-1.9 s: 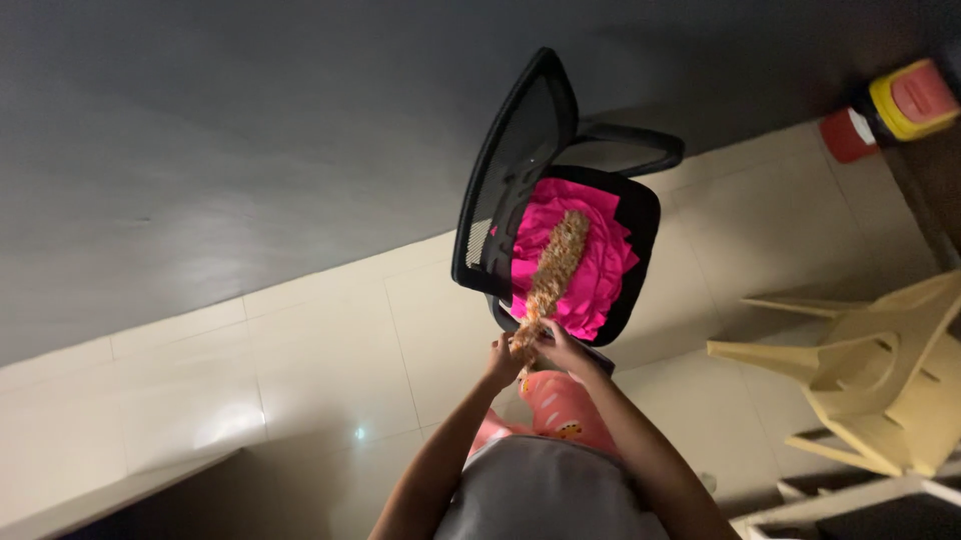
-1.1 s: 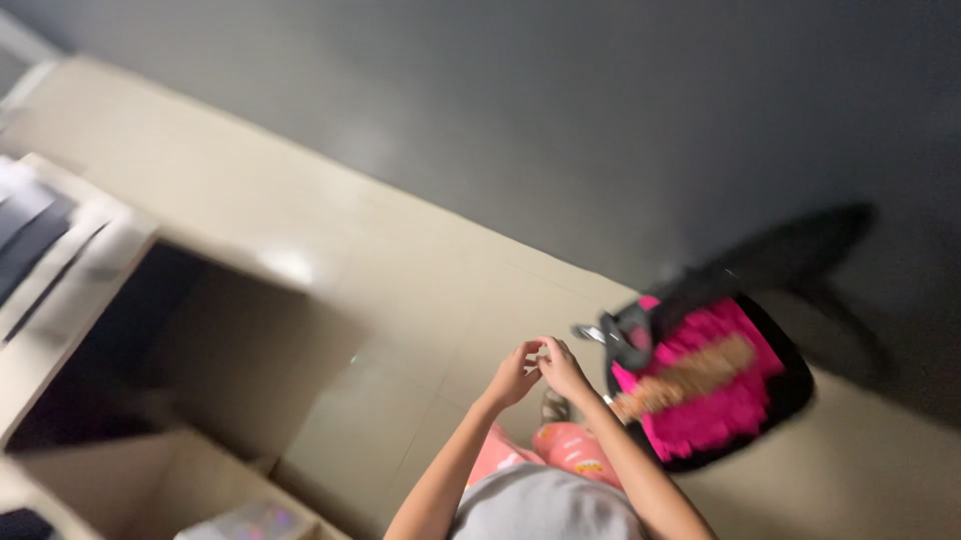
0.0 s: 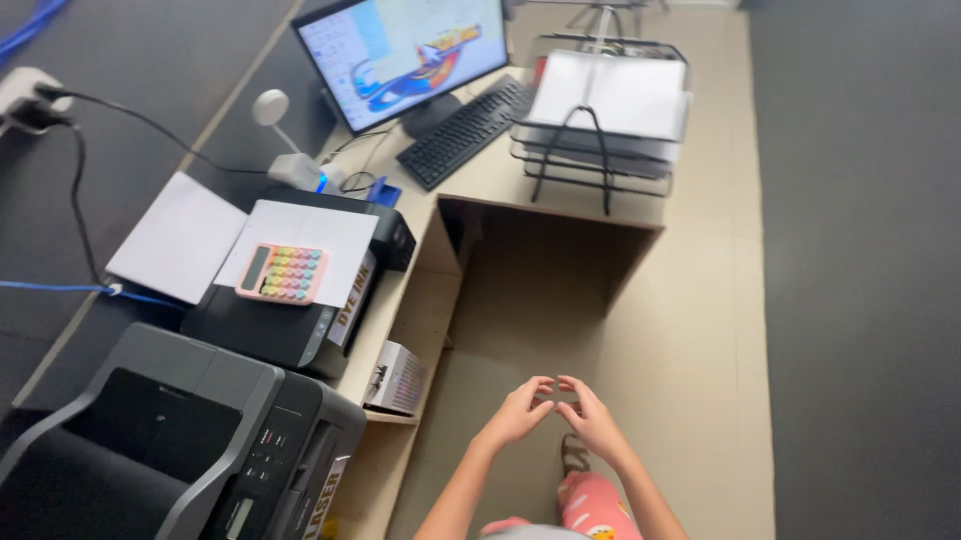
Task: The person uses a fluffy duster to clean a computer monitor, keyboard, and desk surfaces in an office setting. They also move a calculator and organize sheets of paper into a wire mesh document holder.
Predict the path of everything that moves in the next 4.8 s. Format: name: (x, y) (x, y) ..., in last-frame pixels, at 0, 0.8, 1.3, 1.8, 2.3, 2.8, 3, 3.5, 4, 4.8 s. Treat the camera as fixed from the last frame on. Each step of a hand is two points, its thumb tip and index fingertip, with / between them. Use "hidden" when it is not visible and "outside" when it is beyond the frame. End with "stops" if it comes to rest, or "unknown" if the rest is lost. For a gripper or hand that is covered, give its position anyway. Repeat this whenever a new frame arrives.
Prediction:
pink calculator with pastel keys: (282, 274) (282, 274) (292, 259) (274, 286) (251, 264) (290, 283) stops
stack of white paper: (608, 102) (608, 102) (608, 102) (608, 102) (608, 102) (608, 102) (608, 102) (608, 102) (606, 87) (612, 80)
left hand: (552, 404)/(550, 381) (364, 253)/(353, 244) (295, 261)/(270, 273) (285, 280)/(251, 297) (282, 225)/(238, 226) (417, 151)/(404, 138) (487, 123)/(481, 107) (645, 73)/(649, 65) (667, 102)/(657, 77) (659, 76)/(660, 74)
right hand: (560, 405)/(560, 379) (408, 250)/(394, 233) (308, 230)/(303, 217) (280, 245)/(274, 240) (290, 215)/(277, 199) (416, 141)/(406, 124) (491, 109)/(483, 92) (658, 74)/(658, 60) (662, 95)/(672, 83) (672, 79)/(665, 82)

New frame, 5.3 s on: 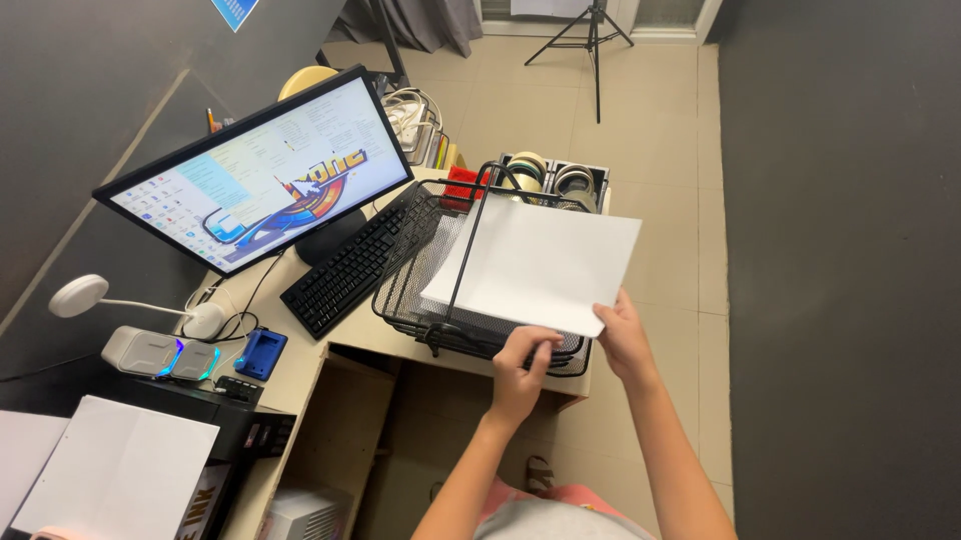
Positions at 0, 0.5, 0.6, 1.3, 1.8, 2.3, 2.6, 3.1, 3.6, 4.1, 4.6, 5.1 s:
stack of white paper: (533, 266) (576, 304) (578, 317) (585, 223) (559, 240) (540, 252) (420, 315) (153, 436) outside outside outside outside
left hand: (548, 340)/(556, 337) (539, 334)/(551, 336) (534, 339)/(542, 342) (512, 273)/(512, 265) (501, 271)/(505, 270) (477, 295)/(481, 297) (360, 358)/(374, 339) (134, 507)/(182, 508) outside outside outside outside
right hand: (596, 303)/(595, 282) (658, 319)/(655, 297) (688, 315)/(683, 297) (631, 252)/(633, 246) (619, 255)/(614, 251) (618, 260)/(620, 263) (491, 299)/(494, 295) (249, 415)/(233, 369) outside (28, 441)/(19, 439) outside outside

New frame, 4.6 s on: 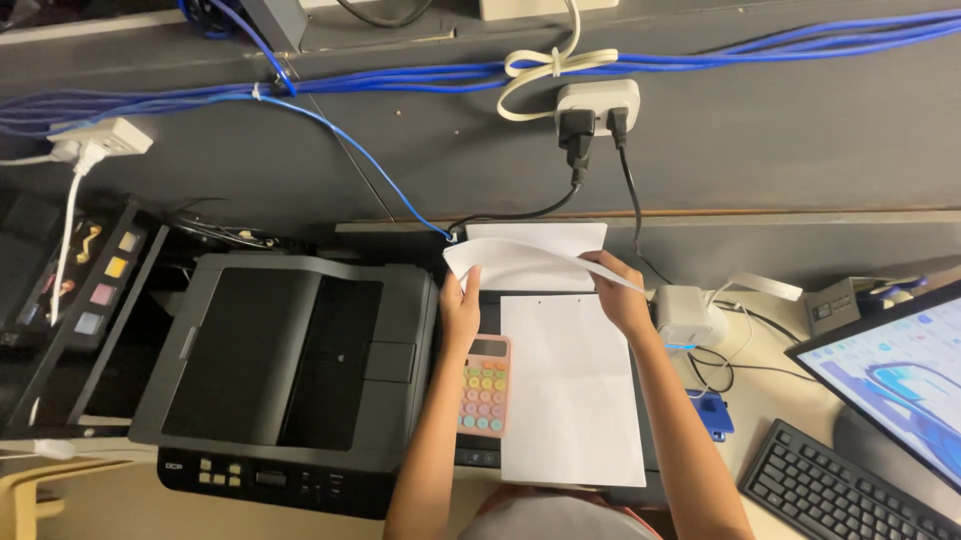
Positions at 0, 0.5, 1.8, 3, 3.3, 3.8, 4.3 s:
left hand: (477, 271)/(474, 260) (483, 252)/(481, 254) (522, 304)/(521, 295) (475, 267)/(467, 258) (469, 264)/(462, 249) (479, 261)/(476, 260) (479, 274)/(469, 280)
right hand: (591, 269)/(581, 257) (586, 253)/(583, 244) (590, 255)/(584, 246) (588, 268)/(603, 276) (589, 273)/(603, 278) (595, 259)/(597, 250) (588, 270)/(595, 268)

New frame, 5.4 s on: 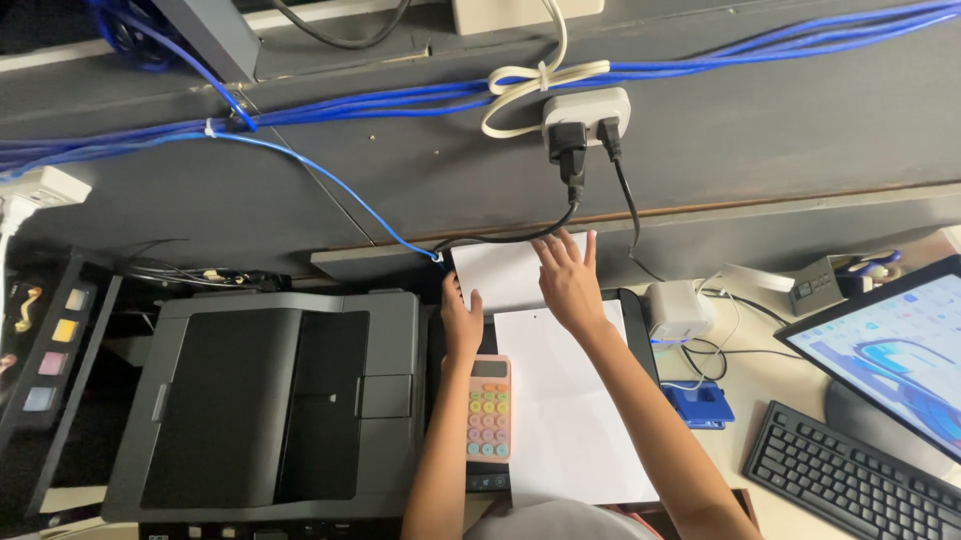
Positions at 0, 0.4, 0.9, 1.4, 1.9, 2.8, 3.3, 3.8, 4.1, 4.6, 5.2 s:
left hand: (476, 291)/(457, 271) (467, 283)/(459, 265) (464, 286)/(461, 277) (465, 285)/(459, 274) (458, 265)/(447, 252) (451, 259)/(456, 256) (447, 273)/(446, 268) (525, 382)/(528, 376) (571, 470)/(575, 457) outside outside
right hand: (545, 272)/(537, 232) (594, 268)/(604, 246) (580, 268)/(589, 268) (571, 271)/(582, 250) (579, 249)/(589, 218) (575, 259)/(573, 230) (573, 300)/(586, 252) (573, 389)/(577, 351) (588, 476)/(587, 438) outside outside

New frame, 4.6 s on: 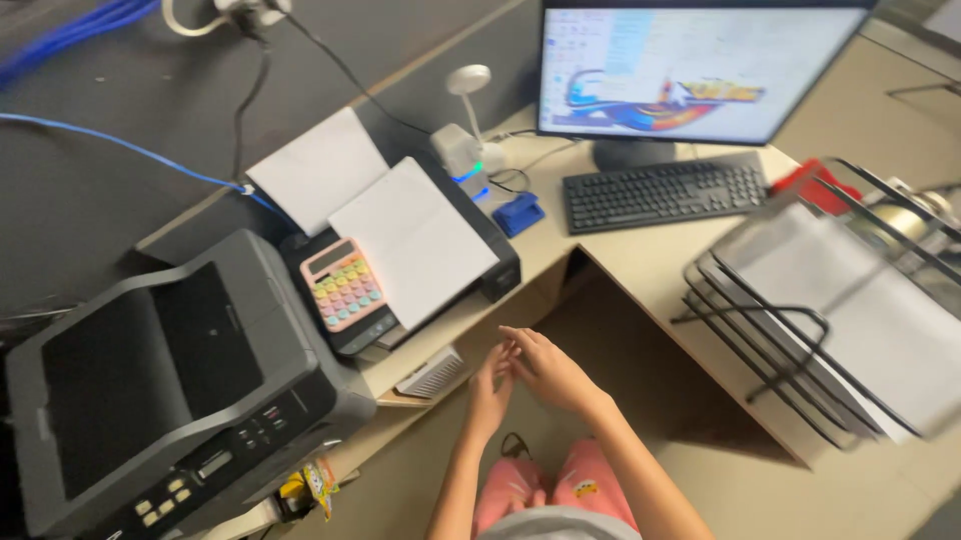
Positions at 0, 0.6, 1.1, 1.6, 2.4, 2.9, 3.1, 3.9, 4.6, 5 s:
single white paper sheet: (848, 318) (848, 318) (848, 318) (884, 294) outside outside outside (661, 353) (498, 288) (460, 264)
left hand: (511, 368)/(509, 337) (815, 449)/(820, 428) (931, 440)/(933, 403) (911, 424)/(910, 404) outside outside outside/(939, 431) (659, 444)/(629, 418) (494, 362)/(464, 346) (452, 311)/(424, 301)
right hand: (513, 362)/(502, 326) (828, 457)/(829, 420) (954, 416)/(946, 396) (926, 373)/(915, 373) outside outside outside (775, 407)/(768, 382) (583, 306)/(578, 291) (524, 267)/(523, 250)

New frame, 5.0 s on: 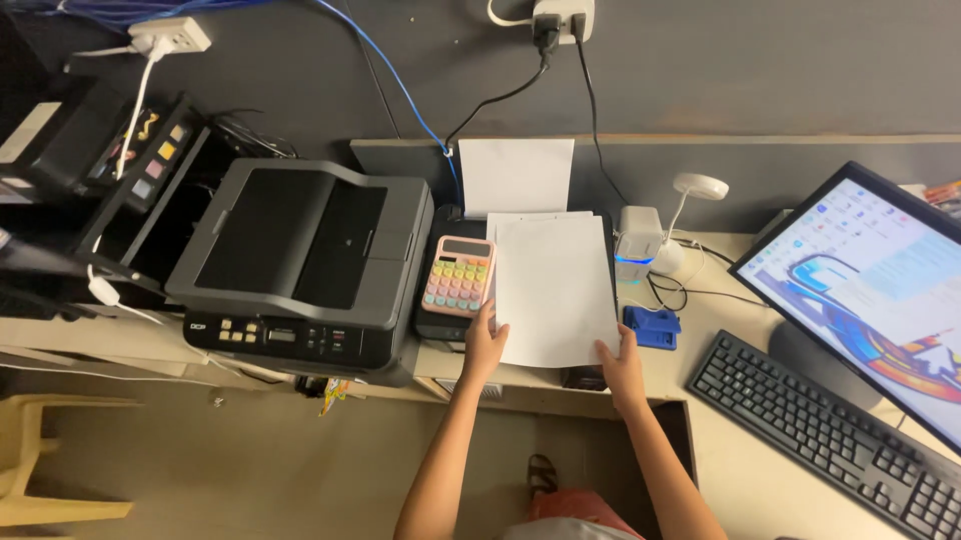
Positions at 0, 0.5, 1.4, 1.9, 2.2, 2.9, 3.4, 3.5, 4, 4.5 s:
single white paper sheet: (554, 291) (544, 275) (546, 246) stops
left hand: (508, 326)/(492, 300) (509, 350)/(504, 330) outside outside outside outside outside outside outside outside
right hand: (598, 341)/(613, 326) (589, 334)/(616, 306) outside outside outside outside outside outside outside outside

